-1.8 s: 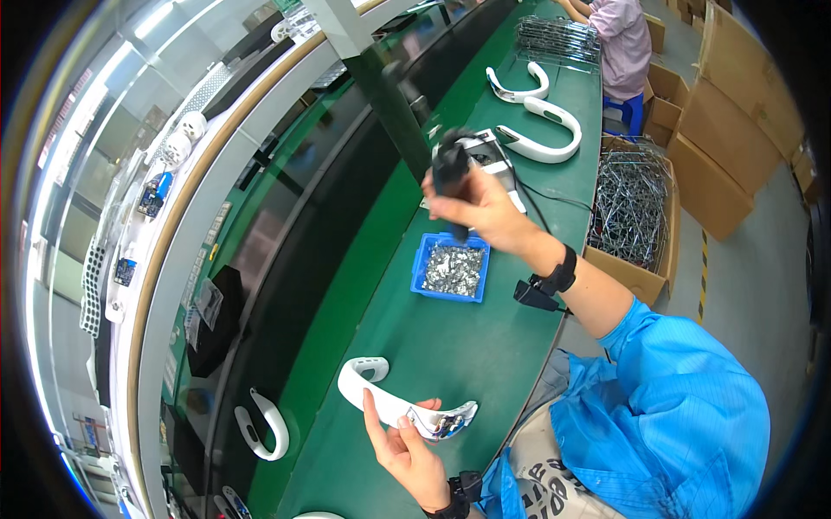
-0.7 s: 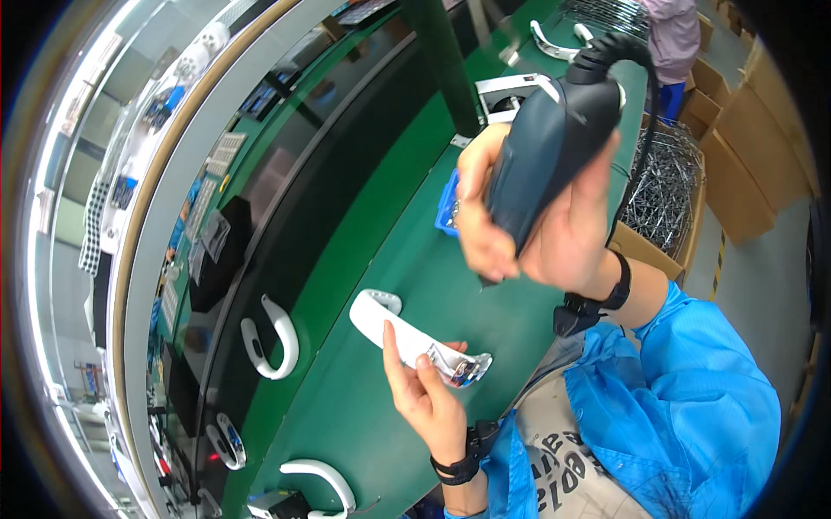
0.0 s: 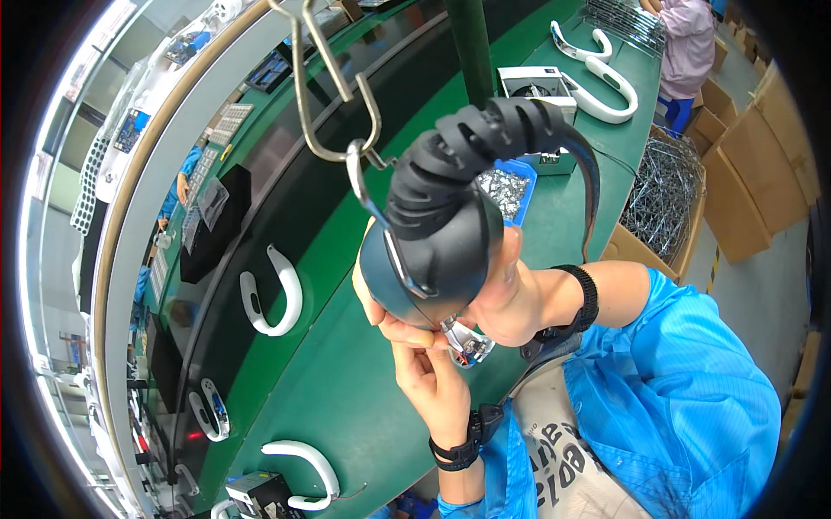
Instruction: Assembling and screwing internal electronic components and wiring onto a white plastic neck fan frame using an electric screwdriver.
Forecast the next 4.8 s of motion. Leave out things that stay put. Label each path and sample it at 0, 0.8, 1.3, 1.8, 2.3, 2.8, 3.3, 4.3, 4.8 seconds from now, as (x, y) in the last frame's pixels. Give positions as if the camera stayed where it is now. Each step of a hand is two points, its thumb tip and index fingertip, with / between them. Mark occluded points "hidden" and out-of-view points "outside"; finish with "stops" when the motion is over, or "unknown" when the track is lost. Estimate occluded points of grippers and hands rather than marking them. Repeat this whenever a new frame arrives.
black electric screwdriver: (428, 253) (435, 257) (388, 287) (583, 92) (560, 87) (575, 132) (506, 208) (529, 184) (531, 188)
white plastic neck fan frame: (457, 340) (462, 342) (455, 346) (418, 313) (419, 308) (432, 300) (424, 306) stops
left hand: (430, 329)/(430, 332) (431, 327)/(432, 327) (432, 329)/(438, 333) (431, 328)/(393, 291) (441, 332)/(389, 286) (458, 324)/(402, 276) (458, 335)/(412, 283) (446, 327)/(436, 300) (450, 326)/(455, 323)
right hand: (506, 238)/(377, 305) (510, 235)/(384, 308) (457, 292)/(360, 325) (626, 82)/(552, 89) (588, 70)/(540, 96) (657, 124)/(498, 171) (591, 177)/(414, 266) (633, 162)/(448, 241) (623, 161)/(460, 234)

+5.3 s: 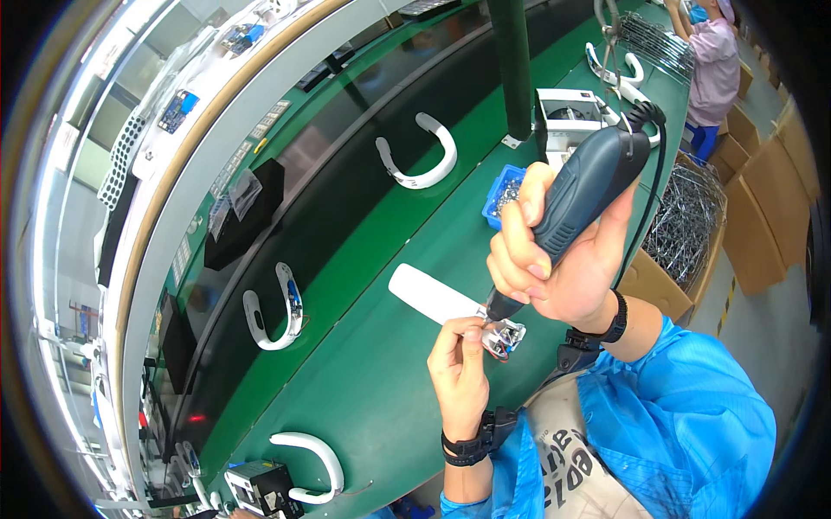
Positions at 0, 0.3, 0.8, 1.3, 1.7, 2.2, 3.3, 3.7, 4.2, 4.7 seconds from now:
black electric screwdriver: (582, 197) (586, 199) (561, 217) (505, 275) (476, 234) (570, 105) stops
white plastic neck fan frame: (452, 308) (458, 296) (451, 296) (414, 270) (468, 301) (501, 279) (499, 273) (482, 287) (471, 291) (470, 290)
left hand: (474, 327)/(482, 318) (471, 326)/(462, 288) (486, 329)/(471, 297) (480, 325)/(483, 322) (465, 316)/(462, 287) (468, 304)/(466, 261) (500, 308)/(474, 271) (503, 316)/(474, 276) (498, 329)/(457, 272) (501, 331)/(457, 272)
right hand: (644, 170)/(539, 211) (671, 187)/(520, 227) (649, 204)/(476, 263) (548, 289)/(445, 306) (549, 237)/(429, 279) (592, 240)/(619, 190) (527, 333)/(528, 330) (529, 337)/(516, 325) (516, 329)/(507, 317) (522, 331)/(507, 319)

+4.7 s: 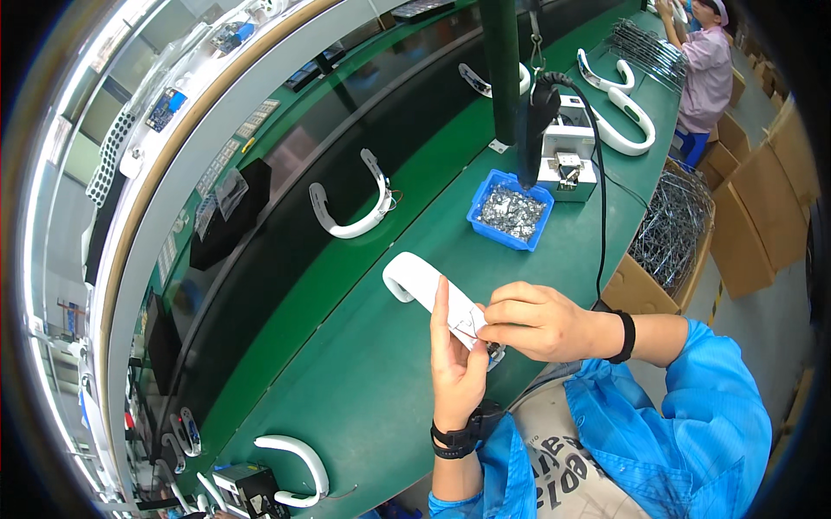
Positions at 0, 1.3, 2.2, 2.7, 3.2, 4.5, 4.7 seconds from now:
white plastic neck fan frame: (447, 304) (347, 215) (361, 203) stops
white plastic neck fan frame: (362, 226) (362, 226) (399, 191) (389, 367) (366, 380) (422, 306) (425, 300)
left hand: (482, 340)/(438, 280) (341, 276)/(323, 255) (386, 225)/(378, 207) (375, 357)/(369, 357) (362, 381)/(343, 383) (402, 308)/(377, 288) (407, 301)/(368, 280)
right hand: (503, 339)/(487, 328) (505, 298)/(498, 294) (506, 297)/(498, 295) (515, 280)/(507, 275) (520, 226)/(518, 219) (527, 217)/(533, 218) (527, 222)/(533, 229)

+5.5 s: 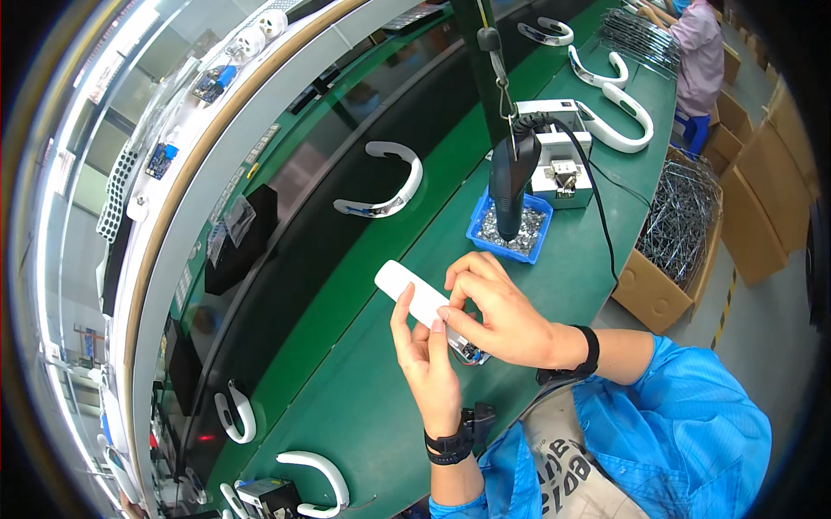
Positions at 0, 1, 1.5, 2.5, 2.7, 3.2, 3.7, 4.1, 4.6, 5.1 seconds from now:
black electric screwdriver: (512, 182) (540, 156) (581, 126) (450, 232) (435, 238) (394, 262) (497, 218) (594, 123) (598, 149) (548, 218)
white plastic neck fan frame: (427, 306) (423, 328) (427, 319) (441, 329) (446, 333) (454, 336) (431, 318) (430, 314) (435, 318) (436, 307)
left hand: (433, 318)/(407, 289) (423, 334)/(392, 306) (428, 326)/(395, 300) (434, 321)/(408, 299) (434, 326)/(403, 299) (437, 322)/(432, 315) (433, 323)/(417, 297) (430, 319)/(404, 291) (433, 324)/(426, 296) (457, 320)/(433, 289)
right hand: (447, 314)/(461, 305) (528, 154)/(518, 125) (614, 110)/(557, 122) (544, 165)/(400, 283) (522, 168)/(393, 285) (460, 222)/(390, 315) (583, 160)/(455, 269) (640, 107)/(573, 120) (644, 121)/(579, 148) (653, 181)/(486, 256)

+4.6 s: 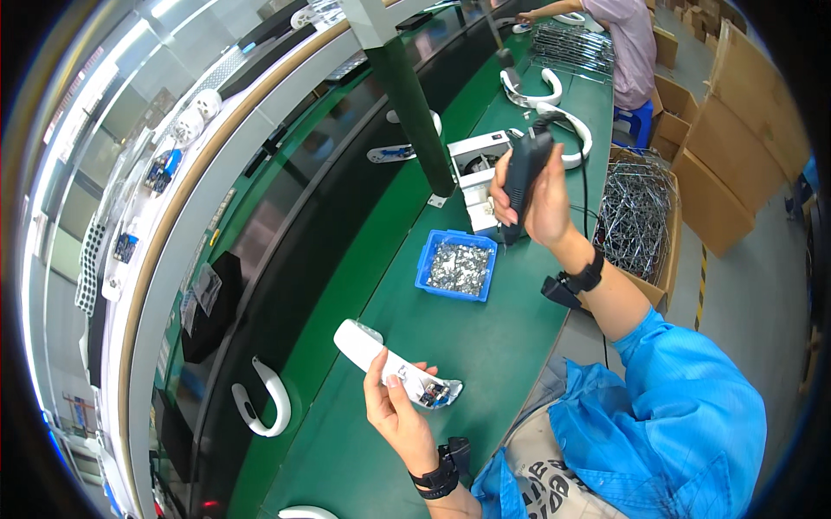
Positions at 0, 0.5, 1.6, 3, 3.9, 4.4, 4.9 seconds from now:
black electric screwdriver: (525, 179) (444, 289) (408, 310) (423, 231) stops
left hand: (391, 375)/(382, 349) (414, 367)/(387, 342) (416, 367)/(396, 342) (376, 389)/(383, 341) (377, 384)/(377, 346) (385, 381)/(383, 345) (395, 375)/(388, 342)
right hand: (568, 141)/(506, 183) (556, 220)/(401, 322) (505, 237)/(374, 342) (476, 331)/(480, 289) (427, 382)/(428, 387) (434, 398)/(444, 383) (432, 345)/(428, 367)

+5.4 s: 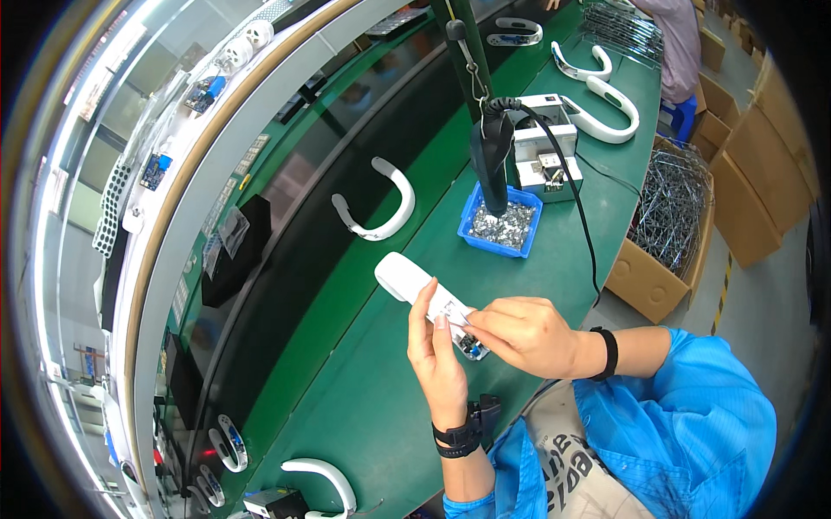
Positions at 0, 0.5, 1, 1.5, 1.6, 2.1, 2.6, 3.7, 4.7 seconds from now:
white plastic neck fan frame: (431, 298) (433, 298) (432, 300) (428, 302) (429, 301) (427, 302) (427, 302) (423, 306) (329, 247)
left hand: (438, 315)/(429, 283) (455, 308)/(434, 277) (458, 312)/(431, 281) (453, 320)/(428, 285) (446, 323)/(423, 286) (435, 329)/(421, 287) (437, 330)/(420, 290) (435, 331)/(414, 293) (332, 265)/(323, 253)
right hand: (476, 332)/(475, 322) (483, 327)/(474, 312) (488, 333)/(475, 327) (478, 331)/(459, 322) (479, 334)/(458, 328) (480, 331)/(468, 321) (493, 329)/(471, 322) (477, 343)/(462, 333) (490, 301)/(483, 299)

